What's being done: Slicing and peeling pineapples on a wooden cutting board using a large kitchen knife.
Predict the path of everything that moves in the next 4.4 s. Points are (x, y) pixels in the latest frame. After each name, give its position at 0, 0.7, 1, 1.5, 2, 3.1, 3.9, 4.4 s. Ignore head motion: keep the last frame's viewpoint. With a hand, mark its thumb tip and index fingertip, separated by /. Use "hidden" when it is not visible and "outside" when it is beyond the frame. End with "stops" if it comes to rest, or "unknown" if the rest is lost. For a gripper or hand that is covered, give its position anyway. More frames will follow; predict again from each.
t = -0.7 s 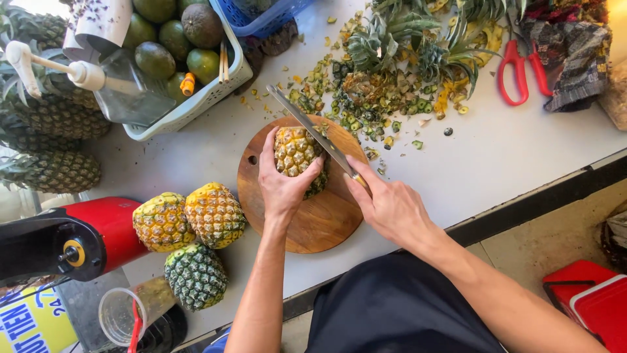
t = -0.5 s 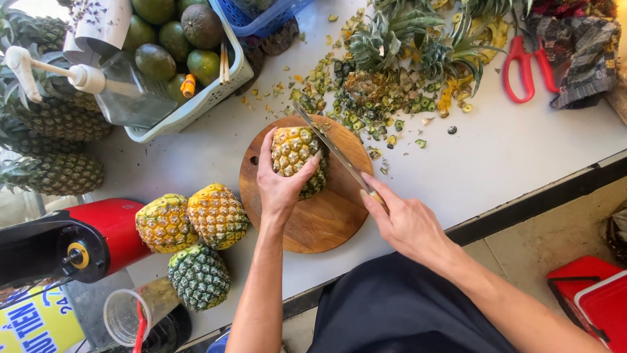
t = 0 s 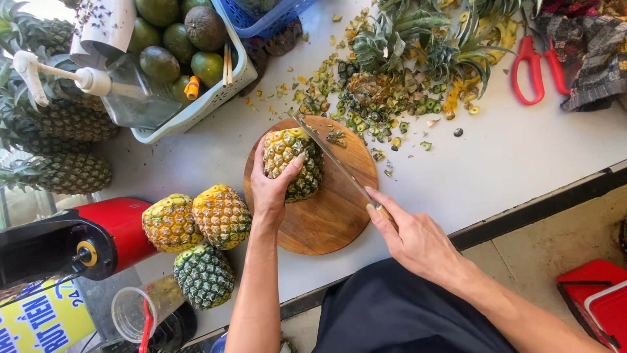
large kitchen knife: (351, 177) (368, 144) (332, 163) (327, 144) (347, 174) (352, 178) (336, 166) (343, 167)
trimmed yellow-green pineapple: (293, 164) (259, 168) (298, 167) (305, 161) (303, 168) (298, 170) (290, 167) (306, 167)
left hand: (299, 161)/(270, 133) (229, 173)/(227, 146) (319, 167)/(272, 142) (333, 167)/(277, 135) (324, 168)/(276, 140) (304, 173)/(275, 141) (309, 163)/(265, 138) (328, 162)/(275, 136)
right hand: (374, 211)/(371, 186) (387, 175)/(388, 159) (358, 202)/(357, 173) (355, 187)/(356, 158) (369, 208)/(368, 176) (369, 201)/(363, 183) (361, 201)/(360, 172) (369, 205)/(370, 173)

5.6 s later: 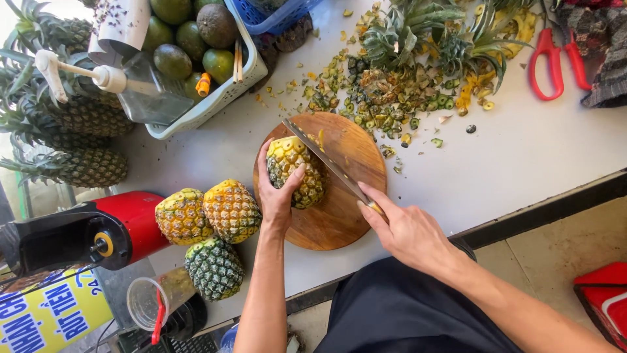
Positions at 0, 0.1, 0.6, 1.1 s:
large kitchen knife: (341, 175) (322, 155) (333, 169) (375, 160)
trimmed yellow-green pineapple: (295, 172) (297, 173) (294, 177) (273, 174)
left hand: (302, 173)/(271, 141) (303, 173)/(271, 140) (292, 176)/(268, 140) (284, 158)/(231, 150)
right hand: (365, 211)/(362, 181) (351, 191)/(351, 166) (348, 187)/(348, 174) (382, 178)/(384, 161)

